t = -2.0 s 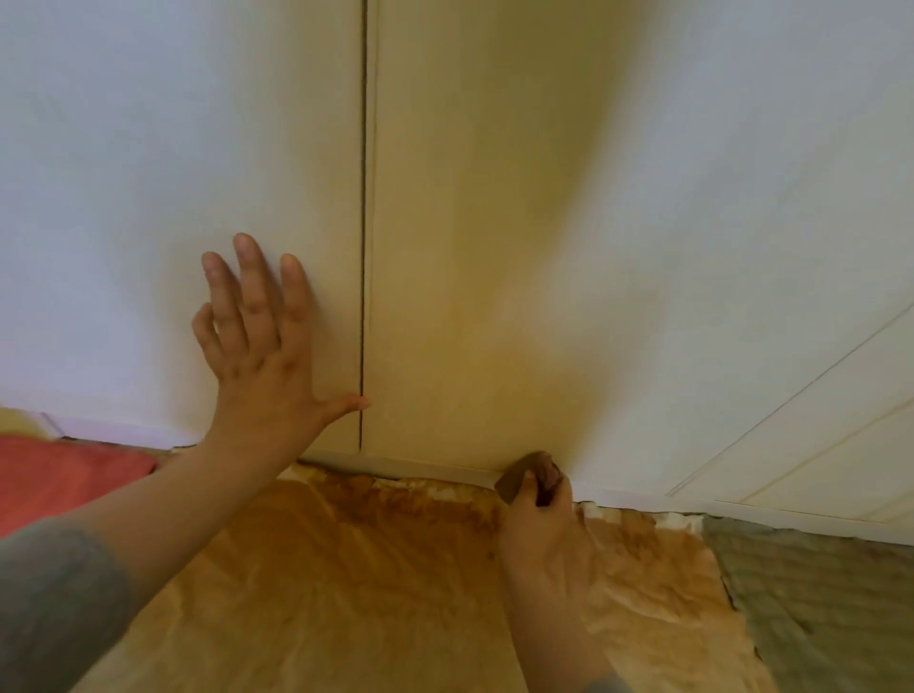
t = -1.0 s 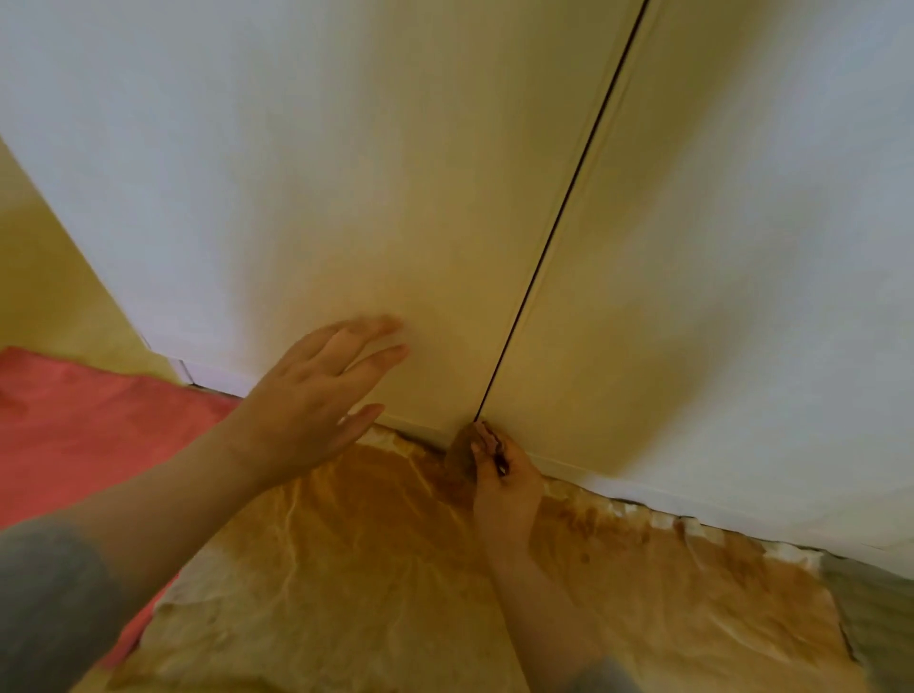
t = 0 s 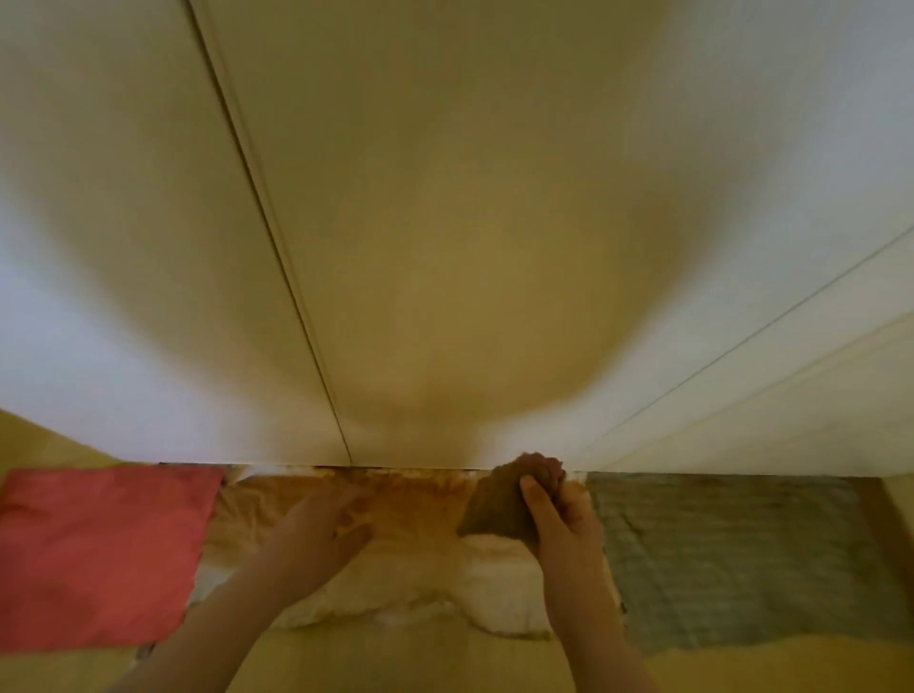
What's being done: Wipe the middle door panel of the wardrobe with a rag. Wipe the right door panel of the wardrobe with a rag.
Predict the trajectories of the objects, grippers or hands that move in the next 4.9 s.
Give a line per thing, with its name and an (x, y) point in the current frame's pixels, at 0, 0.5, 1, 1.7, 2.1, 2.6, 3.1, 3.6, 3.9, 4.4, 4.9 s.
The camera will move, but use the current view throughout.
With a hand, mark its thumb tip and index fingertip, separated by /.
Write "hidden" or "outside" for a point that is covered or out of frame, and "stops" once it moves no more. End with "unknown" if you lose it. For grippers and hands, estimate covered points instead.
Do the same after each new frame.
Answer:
left hand: (372, 525)/(379, 490) (851, 436)/(769, 263) unknown

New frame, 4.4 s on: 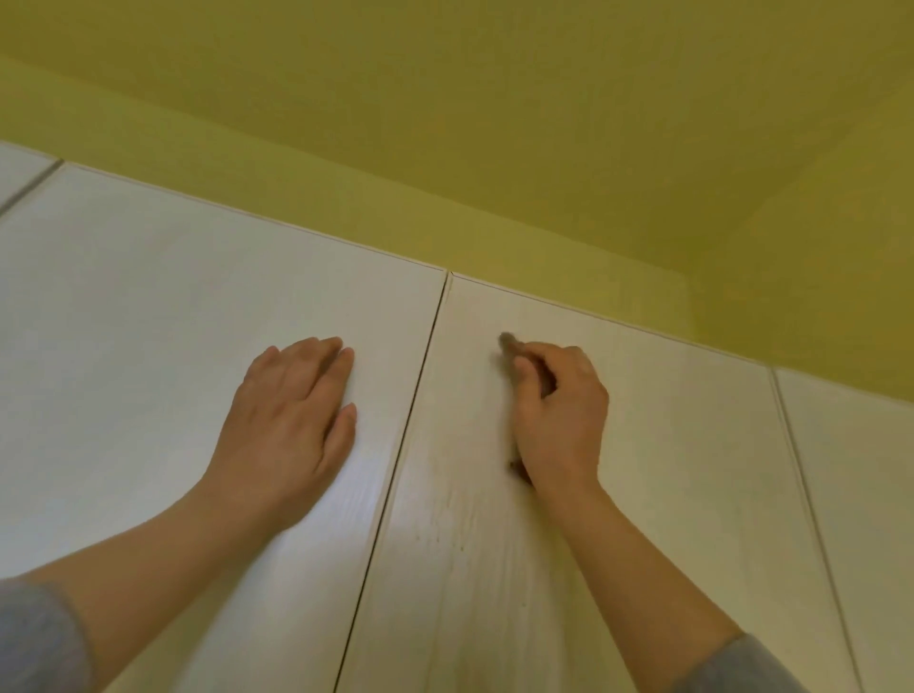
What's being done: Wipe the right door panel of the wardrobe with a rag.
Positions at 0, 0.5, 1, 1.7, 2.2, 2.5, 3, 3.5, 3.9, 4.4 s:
brown-gray cleaning rag: (524, 360) (514, 319) (629, 297) (665, 361) (596, 444) (703, 348) (639, 462) (668, 391) (748, 372) (727, 458)
left hand: (346, 403)/(341, 358) (418, 393)/(412, 358) (417, 397)/(418, 360) (413, 399)/(416, 360) (415, 400)/(416, 359) (416, 400)/(417, 358) (415, 401)/(416, 358) (416, 399)/(416, 357) (417, 399)/(419, 357) (419, 401)/(411, 358)
right hand: (525, 360)/(512, 346) (512, 334)/(496, 323) (639, 293)/(632, 286) (683, 344)/(678, 335) (597, 459)/(578, 452) (718, 342)/(714, 332) (648, 468)/(628, 455) (665, 411)/(650, 402) (762, 380)/(750, 362) (731, 473)/(707, 456)

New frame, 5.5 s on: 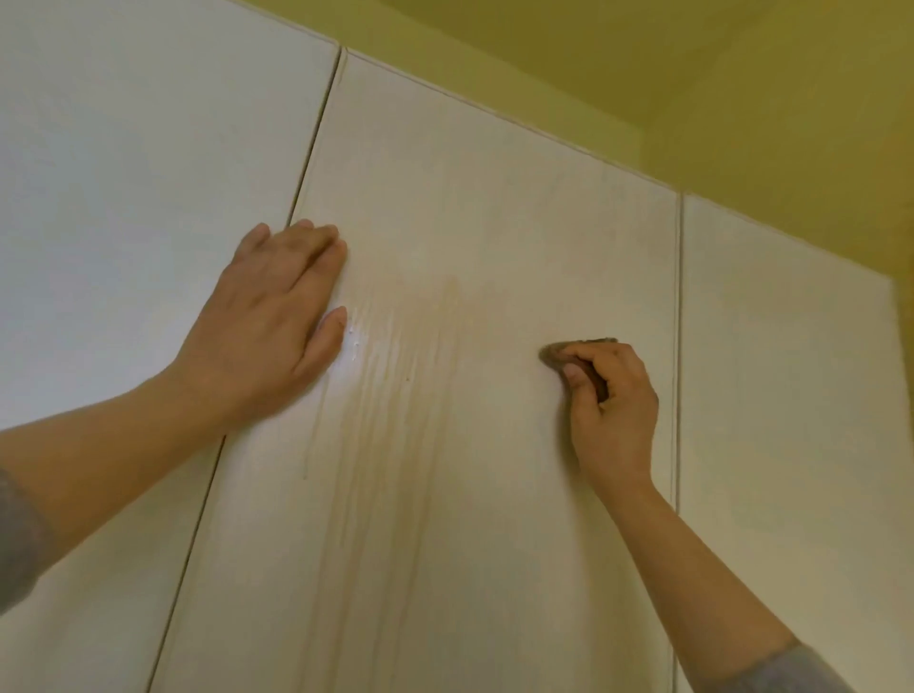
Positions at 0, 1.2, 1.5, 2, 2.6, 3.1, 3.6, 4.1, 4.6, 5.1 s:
brown-gray cleaning rag: (568, 357) (316, 305) (309, 388) (432, 261) (438, 418) (461, 387) (530, 411) (506, 352) (502, 461) (571, 340)
left hand: (340, 306)/(329, 246) (208, 361)/(232, 295) stops
right hand: (571, 366)/(551, 349) (313, 325)/(295, 309) (303, 417)/(289, 406) (440, 264)/(424, 242) (461, 398)/(439, 375) (476, 396)/(456, 369) (554, 372)/(541, 355) (507, 374)/(498, 350) (492, 463)/(505, 436) (566, 348)/(561, 333)

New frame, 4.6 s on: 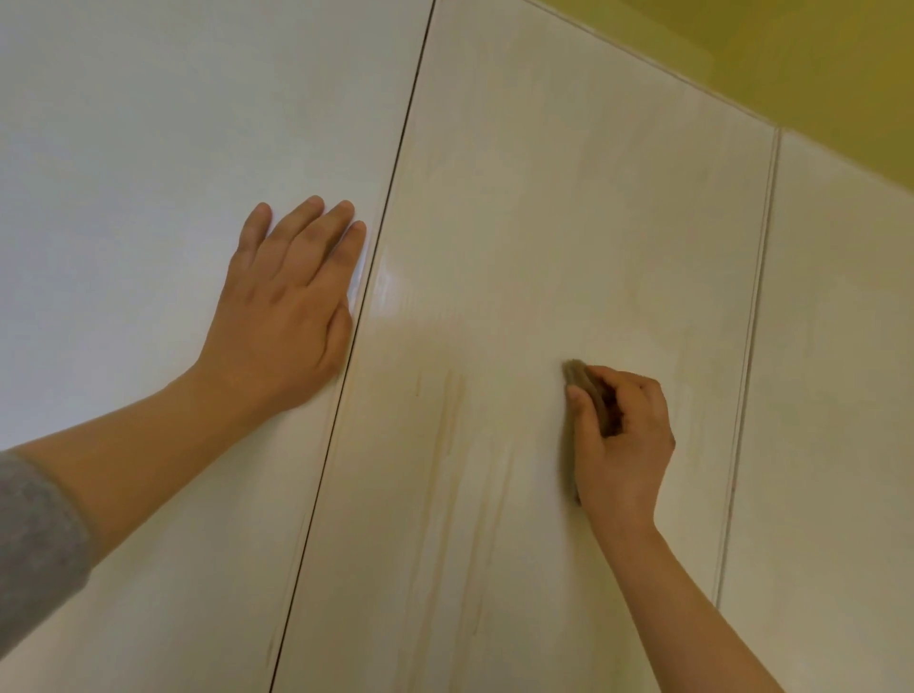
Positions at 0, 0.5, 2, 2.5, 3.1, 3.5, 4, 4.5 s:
brown-gray cleaning rag: (587, 389) (657, 279) (689, 377) (556, 389) (344, 384) (450, 365) (397, 490) (461, 437)
left hand: (333, 291)/(346, 225) (334, 289)/(345, 227) (335, 294)/(344, 230) (271, 380)/(290, 309) (192, 417)/(217, 347) (260, 431)/(275, 358) (287, 425)/(290, 353) (289, 423)/(290, 354)
right hand: (578, 390)/(590, 366) (652, 286)/(647, 272) (698, 394)/(690, 369) (566, 399)/(558, 371) (363, 394)/(351, 377) (468, 384)/(454, 356) (418, 494)/(400, 481) (483, 451)/(469, 430)

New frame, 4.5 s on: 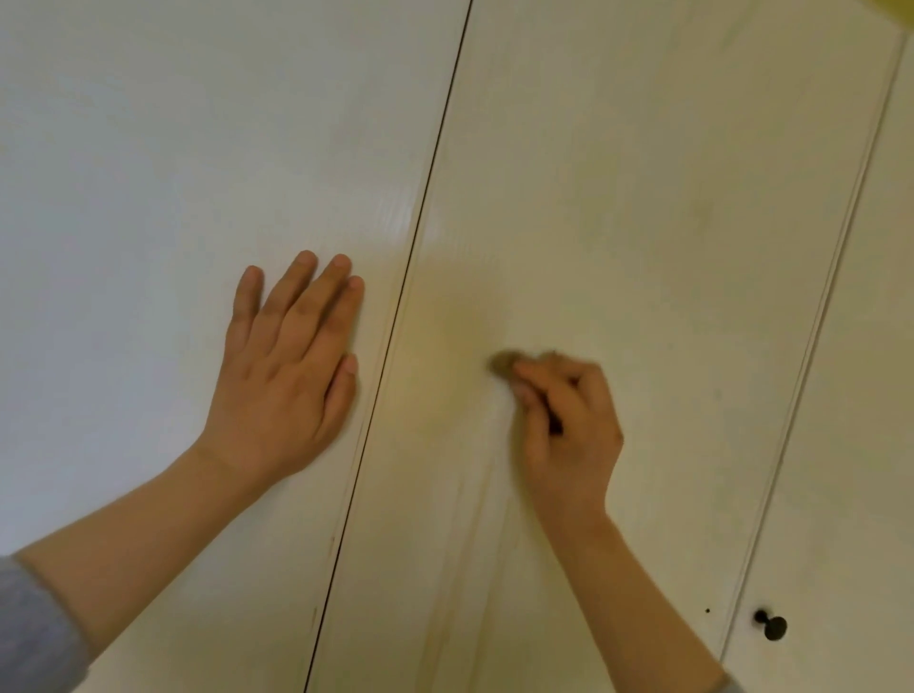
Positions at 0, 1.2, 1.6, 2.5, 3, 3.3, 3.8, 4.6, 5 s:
brown-gray cleaning rag: (510, 366) (636, 291) (586, 455) (750, 336) (693, 456) (744, 396) (773, 403) (683, 511) (655, 485)
left hand: (345, 343)/(345, 276) (369, 393)/(363, 323) (377, 398)/(362, 327) (384, 401)/(367, 328) (385, 404)/(367, 332) (386, 405)/(366, 329) (387, 404)/(367, 330) (376, 498)/(354, 419) (375, 497)/(352, 419)
right hand: (532, 380)/(518, 359) (649, 304)/(645, 288) (605, 469)/(599, 456) (758, 353)/(756, 341) (718, 469)/(712, 456) (759, 421)/(759, 408) (783, 423)/(781, 410) (696, 530)/(688, 513) (678, 503)/(673, 485)

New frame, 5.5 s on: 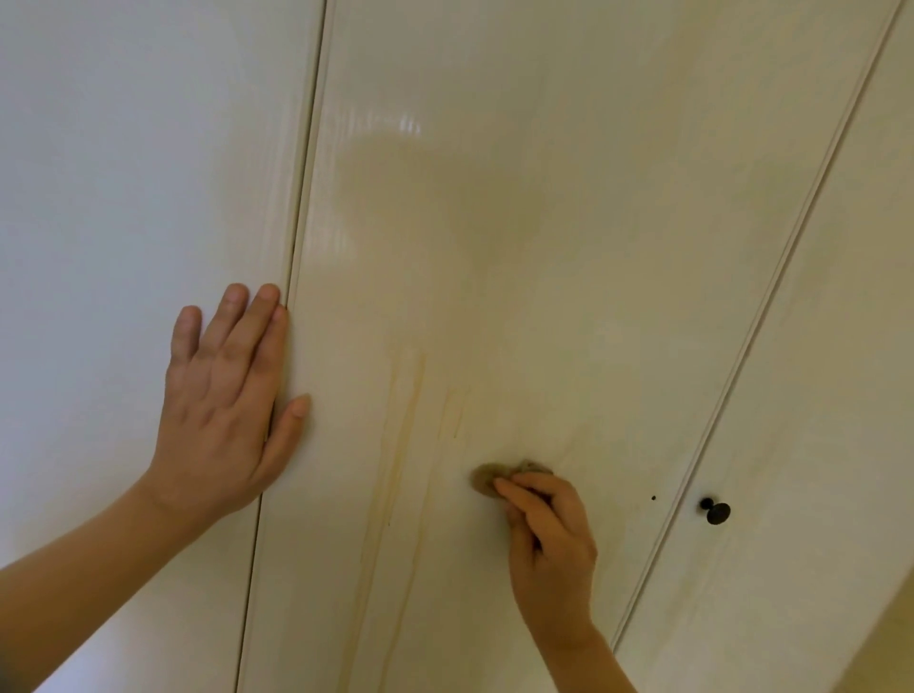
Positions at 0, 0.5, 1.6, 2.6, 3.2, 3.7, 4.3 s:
brown-gray cleaning rag: (497, 477) (495, 397) (471, 314) (334, 402) (299, 309) (323, 392) (322, 495)
left hand: (299, 380)/(272, 300) (297, 379)/(274, 298) (273, 385)/(260, 306) (227, 405)/(215, 326) (225, 404)/(212, 325) (214, 429)/(197, 349) (202, 487)/(184, 412)
right hand: (514, 492)/(501, 474) (520, 417)/(506, 399) (491, 338)/(483, 309) (356, 408)/(343, 392) (327, 318)/(312, 298) (345, 403)/(330, 383) (345, 503)/(329, 486)

